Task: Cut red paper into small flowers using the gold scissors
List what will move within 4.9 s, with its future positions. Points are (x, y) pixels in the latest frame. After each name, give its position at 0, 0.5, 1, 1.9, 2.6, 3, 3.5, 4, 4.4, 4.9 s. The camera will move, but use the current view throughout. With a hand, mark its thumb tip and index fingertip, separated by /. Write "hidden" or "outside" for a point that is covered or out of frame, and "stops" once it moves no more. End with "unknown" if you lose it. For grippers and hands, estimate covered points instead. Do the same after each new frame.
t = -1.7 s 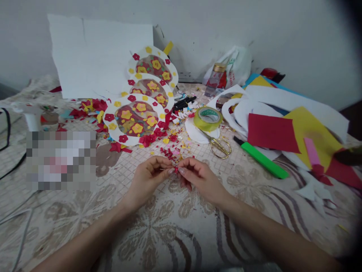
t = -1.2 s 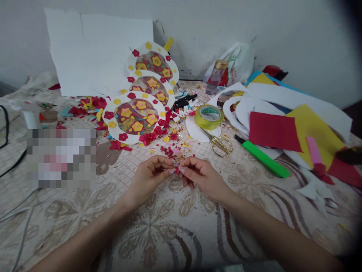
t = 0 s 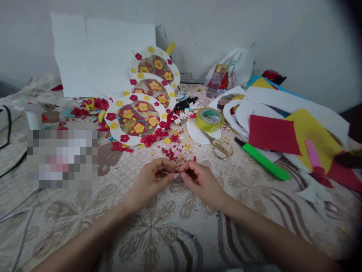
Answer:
small red paper flower: (178, 172) (177, 169) (178, 169) (168, 116) hidden hidden hidden hidden hidden hidden
small folded red paper piece: hidden hidden hidden hidden (169, 168) (171, 166) (168, 165) (169, 165) (167, 162) (178, 170)
left hand: (178, 175)/(177, 169) (175, 171)/(173, 165) (174, 170)/(172, 165) (172, 175)/(174, 179) (168, 170)/(168, 170) (167, 170)/(170, 170) (166, 166)/(170, 164) (166, 170)/(169, 171) (164, 165)/(168, 164) (174, 175)/(180, 169)
right hand: (182, 175)/(181, 176) (183, 171)/(182, 172) (184, 169)/(184, 171) (172, 122)/(171, 125) (202, 148)/(200, 150) (193, 159)/(190, 160) (185, 160)/(185, 165) (184, 162)/(185, 168) (182, 165)/(184, 171) (181, 169)/(185, 173)

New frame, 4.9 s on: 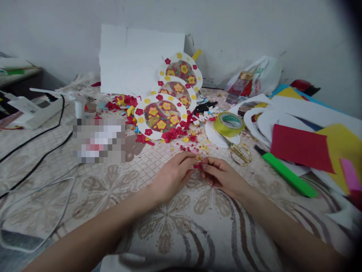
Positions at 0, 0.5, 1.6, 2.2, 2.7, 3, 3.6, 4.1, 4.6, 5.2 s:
left hand: (193, 170)/(200, 165) (194, 170)/(198, 171) (200, 170)/(197, 168) (200, 171)/(197, 172) (200, 171)/(197, 172) (200, 170)/(197, 173) (200, 172)/(197, 170) (200, 171)/(197, 171) (199, 169)/(196, 172) (198, 169)/(194, 165)

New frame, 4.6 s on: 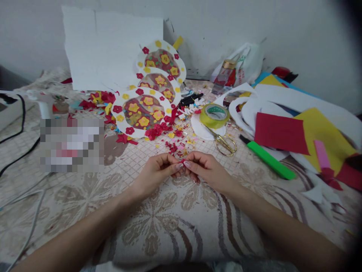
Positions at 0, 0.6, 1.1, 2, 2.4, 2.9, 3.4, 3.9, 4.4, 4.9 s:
gold scissors: (220, 141) (220, 141) (220, 141) (220, 141) (220, 141) (220, 141) (220, 141) (220, 141) (223, 138) (193, 154)
small folded red paper piece: (183, 162) (182, 162) (182, 162) (183, 161) (183, 162) (183, 162) (183, 162) (182, 162) (177, 157) (175, 156)
left hand: (182, 166)/(180, 169) (181, 166)/(178, 162) (180, 165)/(178, 166) (178, 158)/(178, 161) (183, 166)/(180, 168) (182, 167)/(180, 170) (181, 163)/(180, 169) (180, 163)/(177, 169) (178, 160)/(175, 162) (176, 159)/(174, 162)
right hand: (185, 163)/(186, 168) (185, 162)/(187, 167) (185, 164)/(187, 169) (185, 165)/(187, 167) (184, 166)/(187, 168) (183, 167)/(185, 171) (184, 165)/(186, 169) (187, 163)/(186, 168) (225, 141)/(228, 142) (185, 167)/(187, 165)

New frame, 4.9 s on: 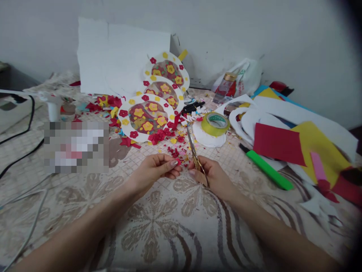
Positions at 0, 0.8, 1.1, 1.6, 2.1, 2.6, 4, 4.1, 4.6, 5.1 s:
gold scissors: (196, 160) (196, 167) (189, 174) (186, 175) (186, 176) (186, 176) (218, 151) stops
small folded red paper piece: (178, 162) (177, 158) (174, 154) (173, 152) (173, 152) (173, 153) (185, 171) (185, 171) stops
left hand: (179, 164)/(177, 168) (177, 160)/(175, 163) (172, 155)/(172, 158) (173, 156)/(172, 159) (173, 156)/(172, 159) (173, 156)/(172, 159) (185, 172)/(185, 176) stops
right hand: (187, 173)/(189, 170) (193, 169)/(188, 175) (185, 181)/(189, 188) (181, 184)/(188, 190) (182, 182)/(189, 189) (182, 181)/(190, 190) (188, 174)/(184, 171) (190, 173)/(185, 172) (189, 171)/(188, 174) (190, 172)/(190, 175)

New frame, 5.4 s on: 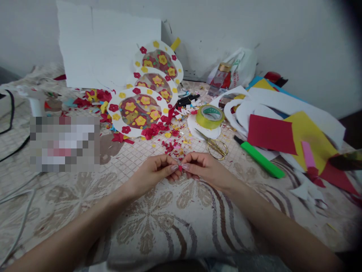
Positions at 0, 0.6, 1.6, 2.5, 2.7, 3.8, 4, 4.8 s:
left hand: (180, 167)/(180, 171) (178, 166)/(178, 170) (178, 167)/(178, 171) (177, 169)/(176, 164) (176, 170)/(177, 168) (177, 167)/(179, 169) (177, 167)/(178, 166) (176, 164)/(176, 165)

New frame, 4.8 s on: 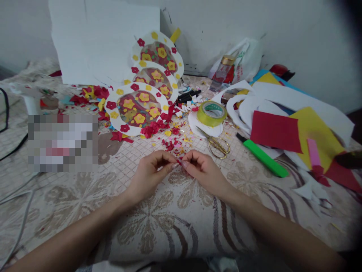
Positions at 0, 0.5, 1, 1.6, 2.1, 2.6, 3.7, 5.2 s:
left hand: (176, 164)/(177, 165) (177, 164)/(175, 163) (177, 165)/(174, 159) (177, 165)/(174, 160) (176, 164)/(176, 164) (178, 165)/(176, 163) (179, 166)/(174, 161) (177, 163)/(171, 159)

